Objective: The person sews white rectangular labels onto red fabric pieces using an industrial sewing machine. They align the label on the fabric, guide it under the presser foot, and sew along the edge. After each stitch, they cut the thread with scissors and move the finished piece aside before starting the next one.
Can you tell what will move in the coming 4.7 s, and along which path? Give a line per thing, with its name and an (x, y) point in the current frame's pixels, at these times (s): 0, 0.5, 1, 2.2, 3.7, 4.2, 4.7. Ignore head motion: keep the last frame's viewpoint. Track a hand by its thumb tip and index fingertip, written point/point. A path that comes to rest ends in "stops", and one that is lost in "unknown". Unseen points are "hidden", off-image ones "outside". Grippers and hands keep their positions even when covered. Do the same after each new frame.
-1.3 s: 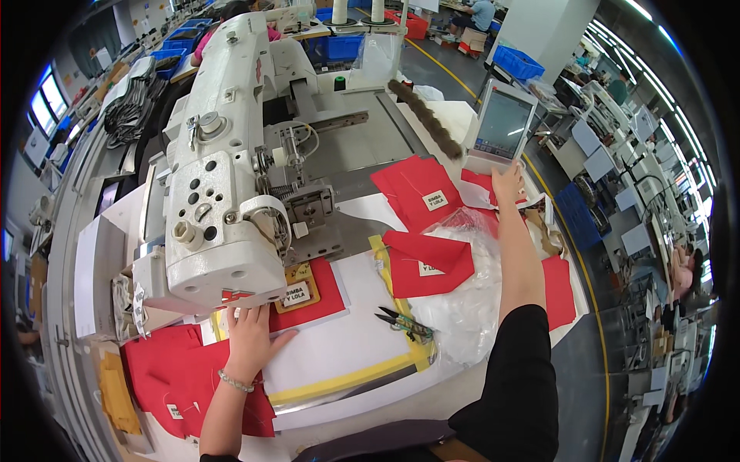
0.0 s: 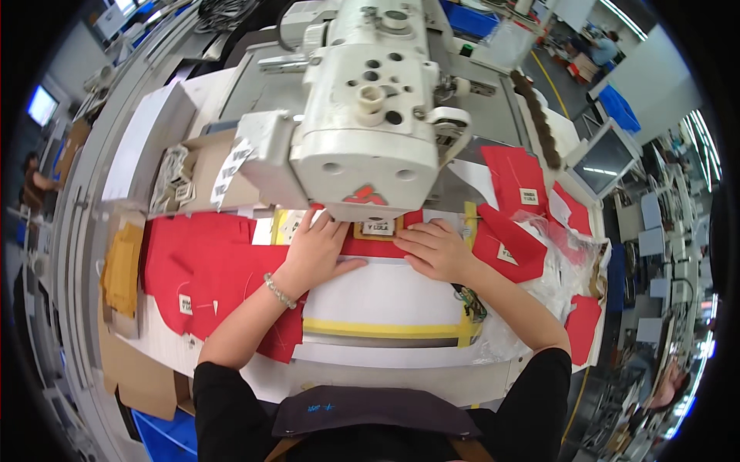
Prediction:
white rectangular brand label: (378, 228) (378, 227) (379, 227) (375, 230) hidden (362, 227) (377, 233)
left hand: (363, 261)/(345, 215) (366, 263)/(349, 217) (364, 264)/(351, 218) (365, 264)/(349, 220) (363, 248)/(347, 212) (345, 260)/(329, 222) (366, 272)/(365, 234)
right hand: (409, 258)/(397, 242) (387, 254)/(376, 245) (398, 246)/(379, 232) (399, 248)/(380, 231) (402, 232)/(388, 218) (418, 245)/(402, 236) (415, 243)/(400, 233)

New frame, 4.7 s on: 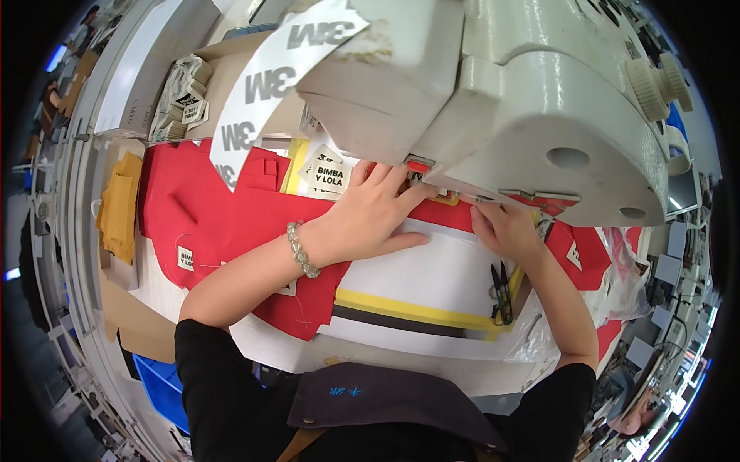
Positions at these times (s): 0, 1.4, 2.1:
left hand: (419, 239)/(429, 192) (416, 204)/(437, 191) (410, 200)/(426, 185)
right hand: (479, 212)/(466, 197) (482, 220)/(470, 208) (483, 225)/(471, 213)

